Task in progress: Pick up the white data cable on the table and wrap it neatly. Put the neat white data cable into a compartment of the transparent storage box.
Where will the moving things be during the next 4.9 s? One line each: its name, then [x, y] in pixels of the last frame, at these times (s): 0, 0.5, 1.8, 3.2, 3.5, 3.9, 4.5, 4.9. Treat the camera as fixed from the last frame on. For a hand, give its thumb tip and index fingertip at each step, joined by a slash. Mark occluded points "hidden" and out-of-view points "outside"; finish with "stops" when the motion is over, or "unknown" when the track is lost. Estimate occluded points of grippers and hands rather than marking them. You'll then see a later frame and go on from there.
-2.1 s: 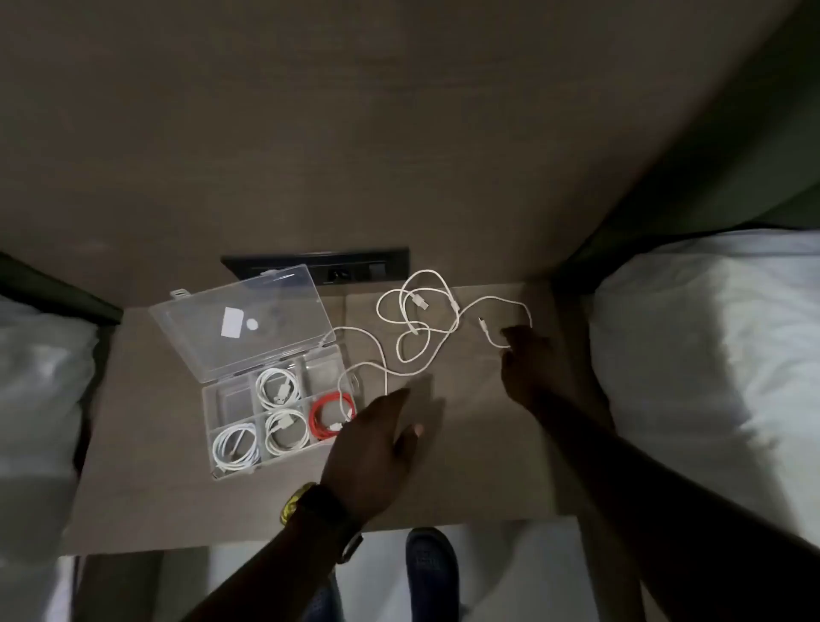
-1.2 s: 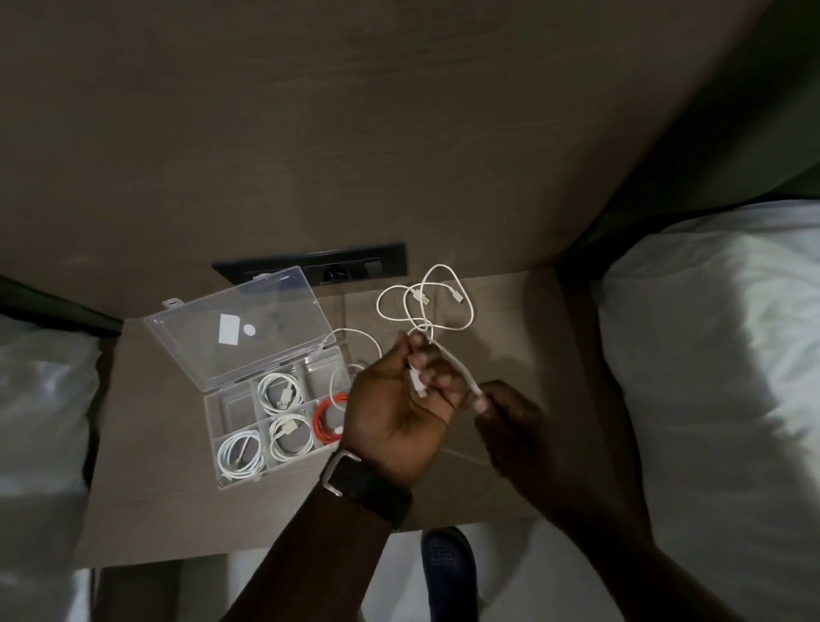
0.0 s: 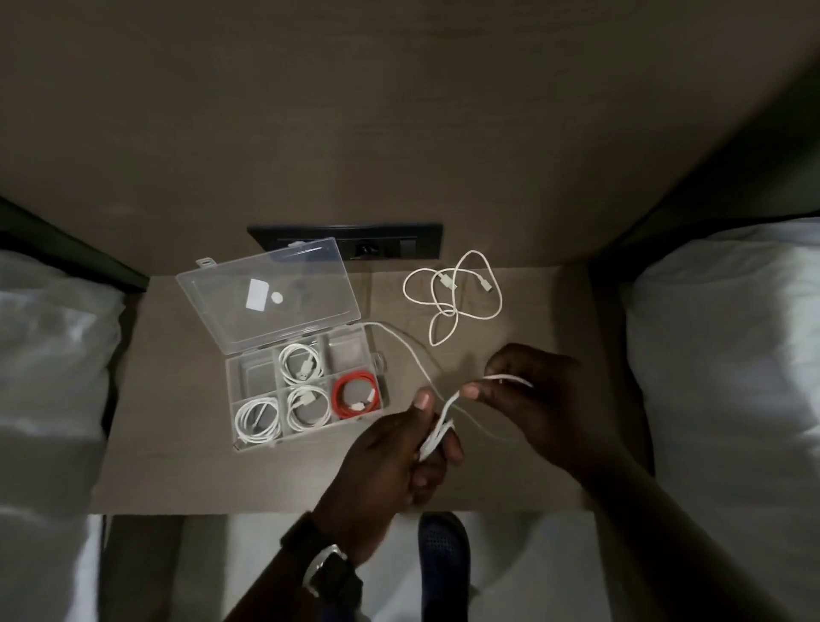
white data cable: [443, 413] [352, 385] [498, 397] [387, 465] [356, 472] [322, 372] [335, 368] [335, 380]
left hand: [434, 401]/[452, 457] [337, 349]/[356, 334] [486, 386]/[497, 452] [357, 420]/[360, 480] [356, 432]/[362, 478] [316, 359]/[325, 363] [328, 353]/[329, 348] [324, 365]/[330, 359]
right hand: [468, 380]/[493, 389] [397, 418]/[386, 414] [515, 341]/[521, 340] [379, 525]/[374, 471] [363, 493]/[358, 485] [336, 385]/[337, 385] [351, 370]/[348, 347] [358, 375]/[349, 359]

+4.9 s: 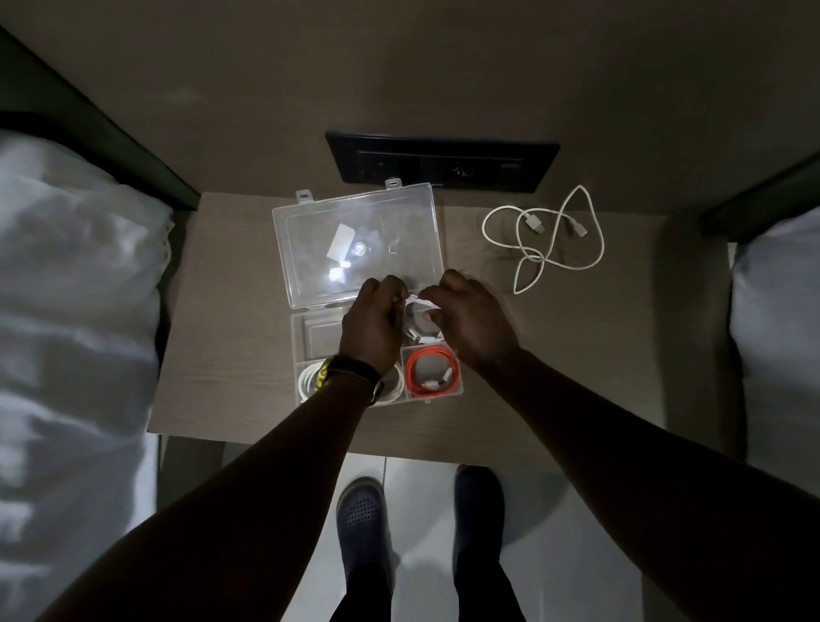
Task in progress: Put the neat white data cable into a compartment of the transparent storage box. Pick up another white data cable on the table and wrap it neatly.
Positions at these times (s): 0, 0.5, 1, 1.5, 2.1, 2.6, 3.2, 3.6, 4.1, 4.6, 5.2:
white data cable: [422, 318] [428, 325] [426, 327] [424, 322] [435, 322] [451, 321] stops
off-white data cable: [542, 239] [542, 239] [542, 239] [542, 239] [542, 239] [543, 250] [542, 261] [561, 298] [583, 299] [616, 291] [622, 330]
transparent storage box: [363, 301] [371, 311] [377, 320] stops
left hand: [397, 303]/[404, 297] [418, 325]/[412, 316] [414, 339]/[413, 305] [412, 330]/[415, 316] [420, 336]/[420, 304] [461, 324]/[473, 309] [572, 363]/[577, 326] [587, 369]/[593, 356] [553, 345]/[549, 328] [621, 280]/[627, 310] [639, 336]/[654, 376]
right hand: [433, 318]/[423, 299] [431, 344]/[434, 305] [433, 345]/[439, 313] [432, 326]/[437, 322] [447, 337]/[454, 301] [522, 304]/[515, 308] [610, 265]/[585, 254] [588, 254]/[584, 262] [556, 357]/[549, 347] [635, 297]/[631, 300] [718, 266]/[702, 272]

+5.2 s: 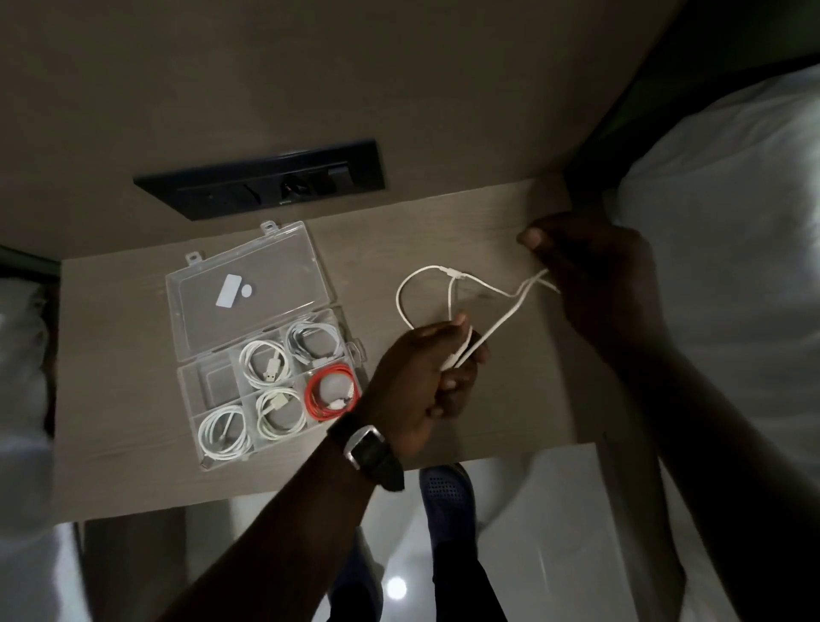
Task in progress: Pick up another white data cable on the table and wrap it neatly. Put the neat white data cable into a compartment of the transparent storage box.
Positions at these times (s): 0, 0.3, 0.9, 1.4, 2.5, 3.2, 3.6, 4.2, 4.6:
off-white data cable: [474, 314] [431, 318] [436, 341] [450, 369] [406, 349] [364, 406] [301, 435] [191, 384] [174, 387]
left hand: [470, 323]/[486, 361] [411, 263]/[432, 253] [411, 296]/[442, 311] [446, 358]/[467, 379] [370, 313]/[394, 326] [320, 358]/[353, 389] [284, 395]/[298, 432] [173, 376]/[193, 373] [173, 386]/[183, 369]
right hand: [526, 236]/[519, 243] [466, 337]/[463, 359] [445, 312]/[446, 339] [460, 324]/[465, 321] [421, 382]/[406, 376] [394, 441]/[392, 430] [326, 455]/[299, 457] [225, 368]/[222, 361] [222, 372]/[210, 371]

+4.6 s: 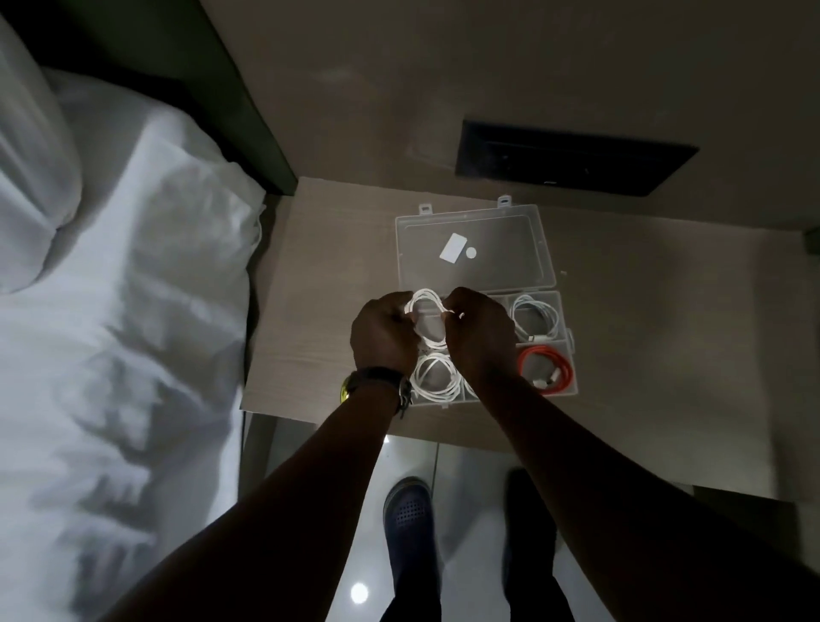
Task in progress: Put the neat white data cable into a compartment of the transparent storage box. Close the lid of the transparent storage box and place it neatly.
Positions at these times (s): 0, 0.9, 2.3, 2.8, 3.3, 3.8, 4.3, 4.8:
white data cable: [534, 317] [534, 317] [534, 317] [534, 317] [534, 317] [556, 319] [594, 288] [589, 277]
off-white data cable: [428, 317] [429, 325] [456, 319] [456, 319] [456, 319] [463, 328] [499, 273] [495, 265]
transparent storage box: [479, 303] [479, 303] [497, 317] [510, 335] [508, 349] [509, 352] [542, 307] [534, 299]
left hand: [410, 316]/[416, 304] [411, 318]/[413, 316] [430, 309]/[427, 284] [425, 303]/[439, 284] [443, 379]/[430, 313] [486, 421]/[439, 322] [491, 358]/[482, 265] [495, 355]/[478, 271]
right hand: [456, 318]/[443, 313] [453, 343]/[440, 323] [603, 244]/[584, 254] [615, 249]/[576, 266] [568, 364]/[574, 304] [553, 410]/[583, 312] [565, 364]/[618, 298] [564, 351]/[613, 288]

